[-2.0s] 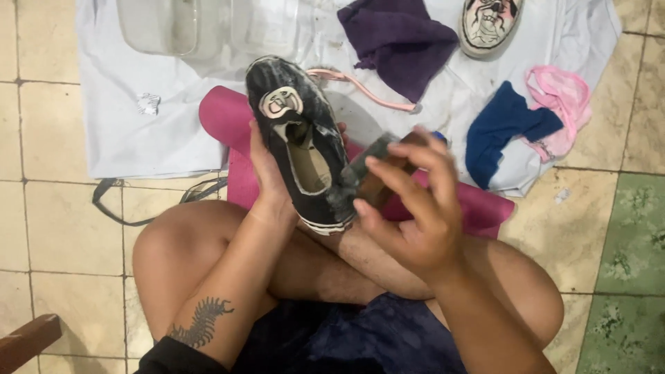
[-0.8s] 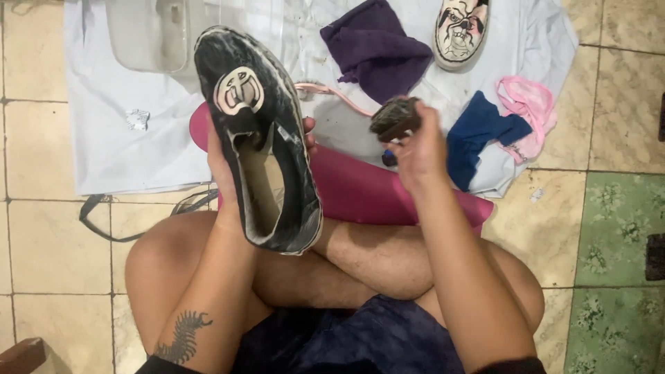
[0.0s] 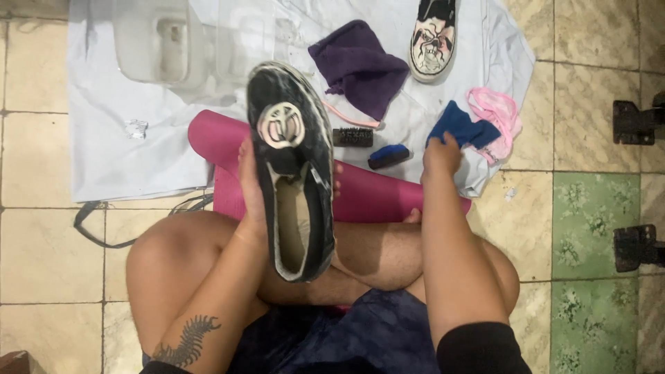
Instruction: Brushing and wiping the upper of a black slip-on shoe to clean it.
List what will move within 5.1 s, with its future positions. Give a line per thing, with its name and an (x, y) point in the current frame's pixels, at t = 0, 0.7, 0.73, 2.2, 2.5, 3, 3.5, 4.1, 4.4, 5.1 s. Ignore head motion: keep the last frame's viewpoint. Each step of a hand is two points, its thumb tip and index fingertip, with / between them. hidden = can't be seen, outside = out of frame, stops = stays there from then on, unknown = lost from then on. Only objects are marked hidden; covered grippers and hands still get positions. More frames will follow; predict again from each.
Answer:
black slip-on shoe with round emblem: (291, 168) (316, 177) (316, 176) (346, 199) (343, 188) (334, 187) (319, 178) (321, 178) (301, 167) (309, 167)
blue cloth: (460, 128) (399, 113) (388, 119) (398, 91) (398, 78) (384, 106) (365, 95) (391, 73) (336, 93) (345, 96)
left hand: (228, 158)/(237, 143) (255, 152)/(254, 131) (258, 152)/(257, 131) (340, 127)/(351, 140) (322, 134)/(354, 145) (304, 154)/(286, 143) (277, 141)/(269, 155) (274, 153)/(260, 134) (263, 138)/(248, 133) (264, 141)/(249, 132)
right hand: (436, 138)/(447, 131) (436, 124)/(458, 80) (424, 128)/(445, 81) (382, 114)/(388, 89) (381, 152)/(397, 97) (397, 140)/(413, 153) (362, 161)/(348, 131) (392, 143)/(400, 120) (345, 168)/(327, 156) (372, 162)/(363, 146)

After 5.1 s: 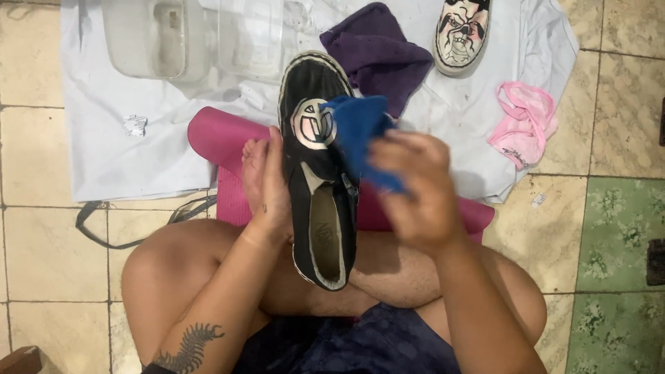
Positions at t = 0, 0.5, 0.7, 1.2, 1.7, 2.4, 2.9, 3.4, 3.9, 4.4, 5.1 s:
black slip-on shoe with round emblem: (319, 169) (315, 165) (305, 164) (305, 160) (294, 155) (258, 149) (286, 161) (295, 163) (274, 157) (273, 156) (282, 151)
blue cloth: (362, 135) (383, 151) (338, 153) (346, 156) (334, 144) (326, 163) (327, 191) (340, 175) (352, 182) (350, 170) (309, 193)
left hand: (270, 142)/(254, 130) (264, 150)/(256, 134) (256, 153)/(252, 137) (252, 129)/(254, 128) (241, 125)/(250, 124) (211, 109)/(247, 109) (242, 124)/(267, 128) (254, 123)/(277, 124) (235, 121)/(271, 115) (232, 126)/(257, 122) (243, 129)/(250, 123)
right hand: (389, 184)/(379, 165) (408, 178)/(387, 148) (354, 204)/(337, 193) (355, 198)/(336, 181) (350, 198)/(332, 168) (320, 224)/(311, 187) (332, 205)/(330, 168) (366, 183)/(354, 168) (370, 191)/(347, 182) (378, 172)/(356, 160) (347, 222)/(323, 214)

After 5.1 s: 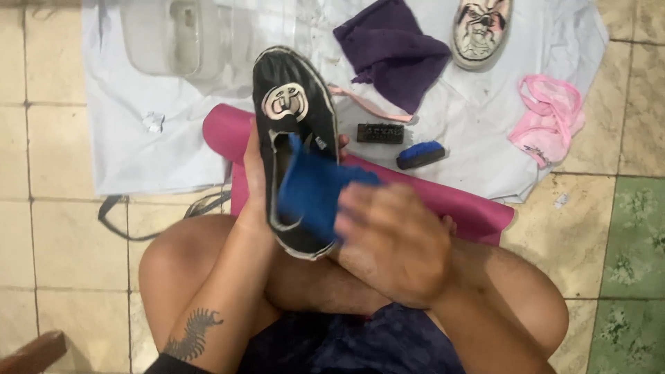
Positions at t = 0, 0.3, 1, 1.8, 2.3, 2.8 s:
black slip-on shoe with round emblem: (294, 151) (298, 150) (327, 166) (338, 204) (361, 208) (286, 100)
blue cloth: (320, 193) (371, 161) (503, 127) stops
left hand: (255, 129)/(263, 123) (261, 135)/(263, 126) (267, 149)/(260, 133) (270, 192)/(288, 188) (354, 238)/(367, 180) (287, 130)/(302, 75)
right hand: (357, 226)/(333, 218) (407, 167)/(380, 155) (364, 213)/(386, 200) (420, 258)/(403, 239) (430, 222)/(416, 212) (443, 151)/(468, 129)

